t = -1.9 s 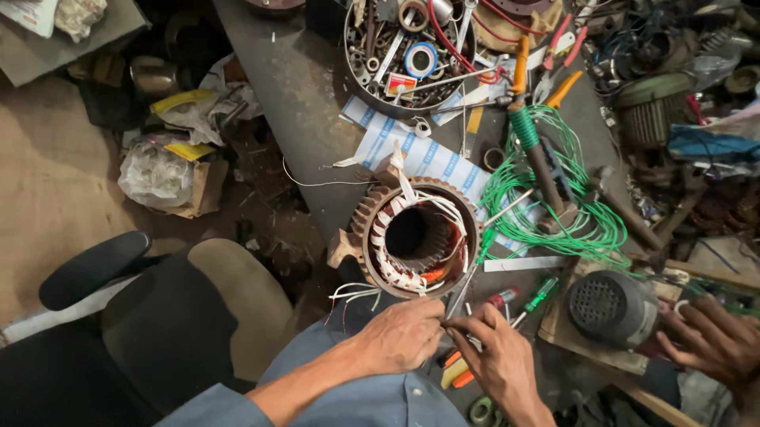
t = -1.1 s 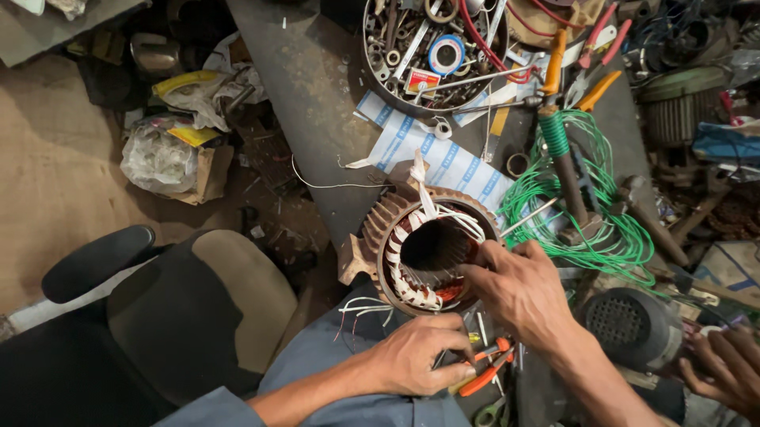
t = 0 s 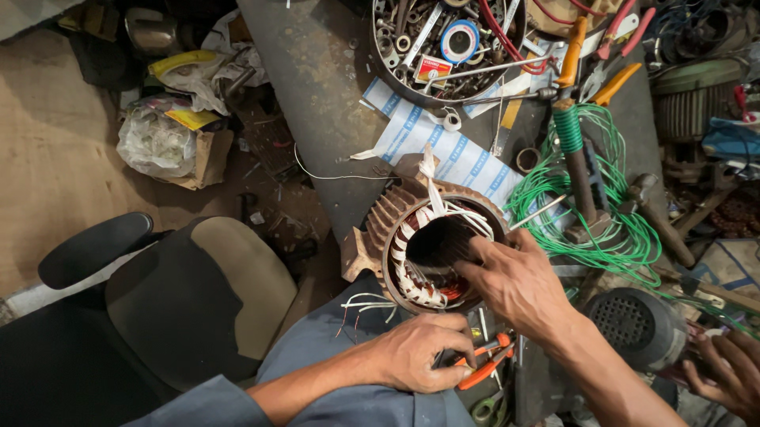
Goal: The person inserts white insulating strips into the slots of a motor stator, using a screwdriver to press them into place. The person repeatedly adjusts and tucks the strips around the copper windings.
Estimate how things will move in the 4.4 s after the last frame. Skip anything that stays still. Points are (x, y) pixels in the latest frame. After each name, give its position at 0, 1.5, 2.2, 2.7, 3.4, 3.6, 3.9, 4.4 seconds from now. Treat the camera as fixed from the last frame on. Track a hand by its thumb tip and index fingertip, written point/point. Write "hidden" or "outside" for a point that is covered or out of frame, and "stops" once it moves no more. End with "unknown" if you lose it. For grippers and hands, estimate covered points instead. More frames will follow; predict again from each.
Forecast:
white insulating tape strip: hidden (457, 305) (450, 279) (445, 280) (448, 279) (445, 278) (448, 276) (451, 275)
left hand: (458, 373)/(468, 362) (453, 358)/(451, 347) (454, 339)/(448, 332) (454, 310)/(455, 299) (448, 307)/(450, 298) (446, 302)/(448, 296) (443, 305)/(445, 296) (441, 308)/(445, 301)
right hand: (473, 279)/(460, 261) (446, 236)/(455, 235) (454, 235)/(442, 237) (457, 231)/(441, 227) (460, 236)/(452, 233) (459, 229)/(449, 223) (451, 230)/(455, 223) (446, 229)/(450, 223)

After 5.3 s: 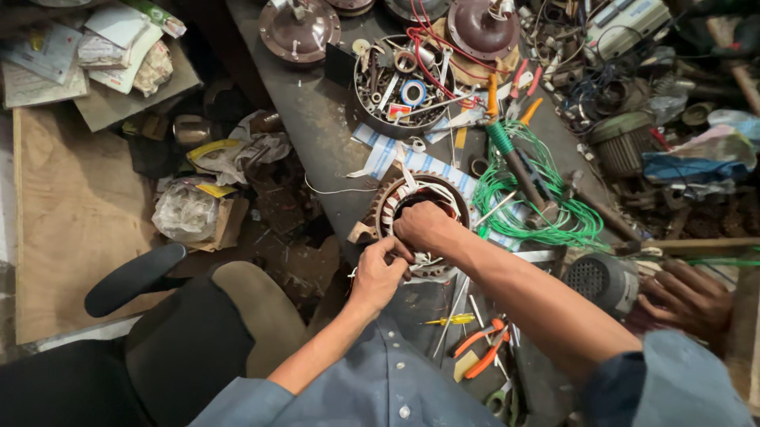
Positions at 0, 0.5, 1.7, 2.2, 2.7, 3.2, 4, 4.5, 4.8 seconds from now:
white insulating tape strip: (422, 259) (417, 256) (408, 259) (408, 260) (407, 259) (408, 262) (393, 275) (411, 265) (422, 269)
small yellow screwdriver: (455, 319) (455, 319) (455, 319) (472, 277) (454, 265) (437, 253) hidden hidden (531, 295)
left hand: (402, 261)/(407, 261) (412, 265)/(412, 238) (413, 235)/(423, 231) (415, 237)/(424, 234) (418, 235)/(424, 235) (419, 235)/(423, 237) (405, 248)/(418, 241) (426, 248)/(430, 238) (428, 245)/(435, 239)
right hand: (408, 234)/(413, 233) (436, 248)/(429, 220) (469, 336)/(462, 302) (471, 287)/(478, 272) (454, 276)/(453, 262) (444, 259)/(442, 244) (409, 255)/(412, 242) (497, 227)/(492, 213) (525, 290)/(534, 281)

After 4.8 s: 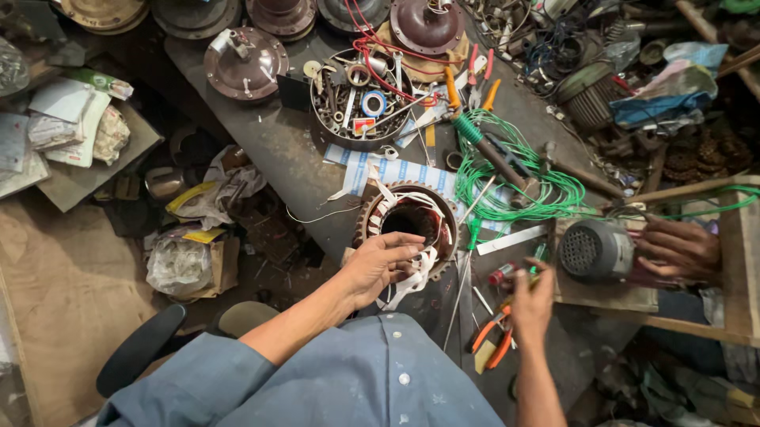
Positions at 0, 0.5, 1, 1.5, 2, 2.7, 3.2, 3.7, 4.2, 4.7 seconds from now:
white insulating tape strip: (413, 275) (416, 277) (434, 277) (445, 264) (446, 250) (440, 219) (430, 213) (433, 214) (417, 221) (407, 216)
small yellow screwdriver: (526, 275) (467, 277) stops
left hand: (414, 250)/(420, 242) (410, 257)/(419, 243) (409, 256)/(419, 240) (417, 286)/(436, 234) (419, 255)/(443, 236) (430, 213)/(455, 203) (431, 203)/(449, 196) (444, 194)/(456, 193) (400, 218)/(397, 198) (410, 289)/(412, 267)
right hand: (521, 269)/(527, 258) (417, 305)/(426, 281) (455, 270)/(453, 262) (464, 253)/(462, 221) (451, 247)/(447, 211) (445, 251)/(451, 236) (425, 252)/(414, 240) (426, 248)/(420, 236) (423, 240)/(417, 229) (424, 236)/(420, 222)

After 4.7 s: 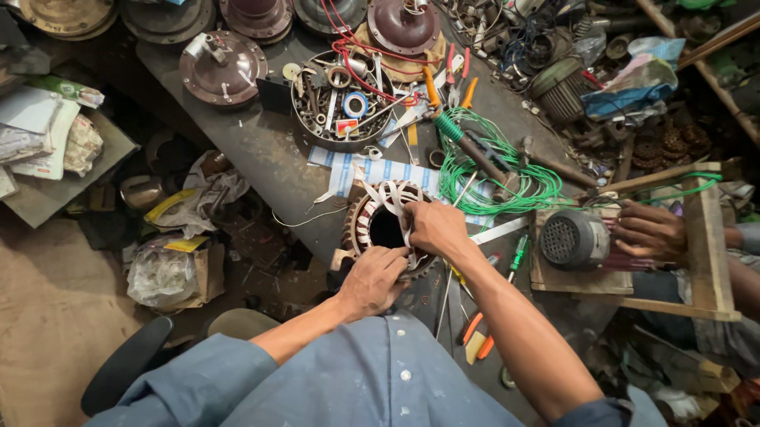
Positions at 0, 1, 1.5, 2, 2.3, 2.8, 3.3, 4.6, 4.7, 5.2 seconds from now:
white insulating tape strip: (398, 213) (437, 256) (460, 304) (451, 303) (429, 277) (426, 266) (429, 263) (414, 256) (415, 257) (427, 244)
left hand: (404, 286)/(405, 264) (409, 278)/(407, 248) (413, 279)/(410, 253) (414, 277)/(411, 250) (415, 276)/(408, 250) (415, 274)/(405, 250) (417, 271)/(406, 245) (416, 274)/(409, 255) (416, 274)/(408, 254) (423, 262)/(410, 240)
right hand: (415, 232)/(411, 219) (492, 228)/(483, 226) (517, 347)/(516, 347) (489, 304)/(487, 278) (432, 267)/(432, 263) (433, 264)/(429, 270) (440, 269)/(442, 277) (411, 238)/(419, 237) (409, 238)/(421, 238) (430, 254)/(424, 239)

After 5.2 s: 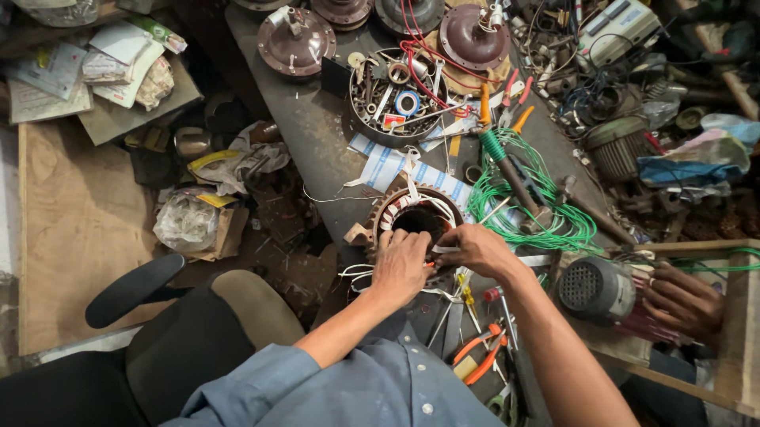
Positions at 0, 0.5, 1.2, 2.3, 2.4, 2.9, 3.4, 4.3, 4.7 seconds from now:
white insulating tape strip: (442, 250) (441, 249) (436, 250) (432, 294) (435, 295) (430, 294) stops
long green-handled screwdriver: (446, 311) (446, 311) (446, 311) (446, 311) (469, 260) (561, 234) (598, 295) (474, 212) (476, 232)
left hand: (433, 267)/(427, 241) (436, 265)/(428, 231) (438, 257)/(441, 206) (404, 294)/(424, 269) (406, 295)/(425, 275) (413, 293)/(420, 280) (411, 297)/(420, 283) stops
right hand: (442, 261)/(440, 246) (441, 260)/(437, 243) (437, 248)/(439, 243) (471, 272)/(479, 259) (464, 262)/(479, 243) (547, 234)/(555, 224) (531, 273)/(546, 272) (438, 243)/(447, 236) (441, 248)/(446, 243)

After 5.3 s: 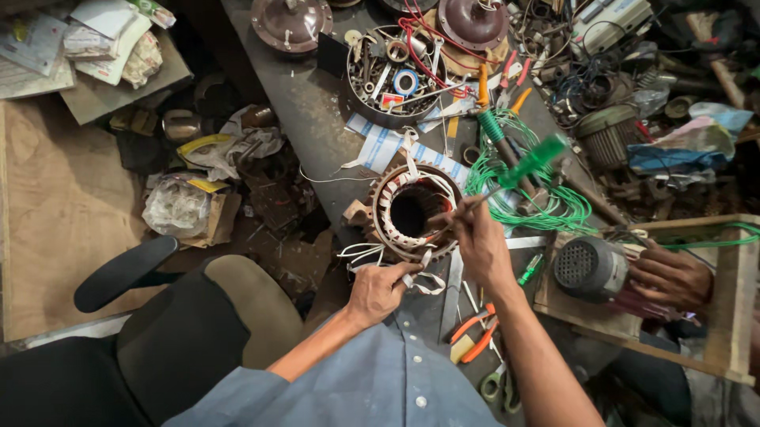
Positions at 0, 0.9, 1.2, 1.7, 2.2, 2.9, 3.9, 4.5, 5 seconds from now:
white insulating tape strip: (423, 278) (437, 279) (441, 280) (437, 259) stops
long green-handled screwdriver: (496, 187) (547, 255) (529, 212) stops
red-headed mallet: (513, 280) (513, 280) (505, 292) (500, 243) (467, 207) (447, 191) (459, 228) (460, 224) (463, 220)
left hand: (411, 282)/(421, 267) (423, 276)/(440, 263) (434, 277)/(454, 264) (448, 283)/(463, 271) (448, 285)/(467, 271) (449, 287)/(469, 271) (451, 290)/(471, 271) (451, 294)/(472, 277) (451, 295)/(471, 277)
right hand: (454, 223)/(462, 215) (525, 277)/(529, 268) (499, 320)/(511, 310) (506, 298)/(501, 261) (490, 268)/(464, 226) (484, 248)/(459, 209) (484, 272)/(470, 233) (475, 269)/(464, 230) (484, 271)/(468, 231)

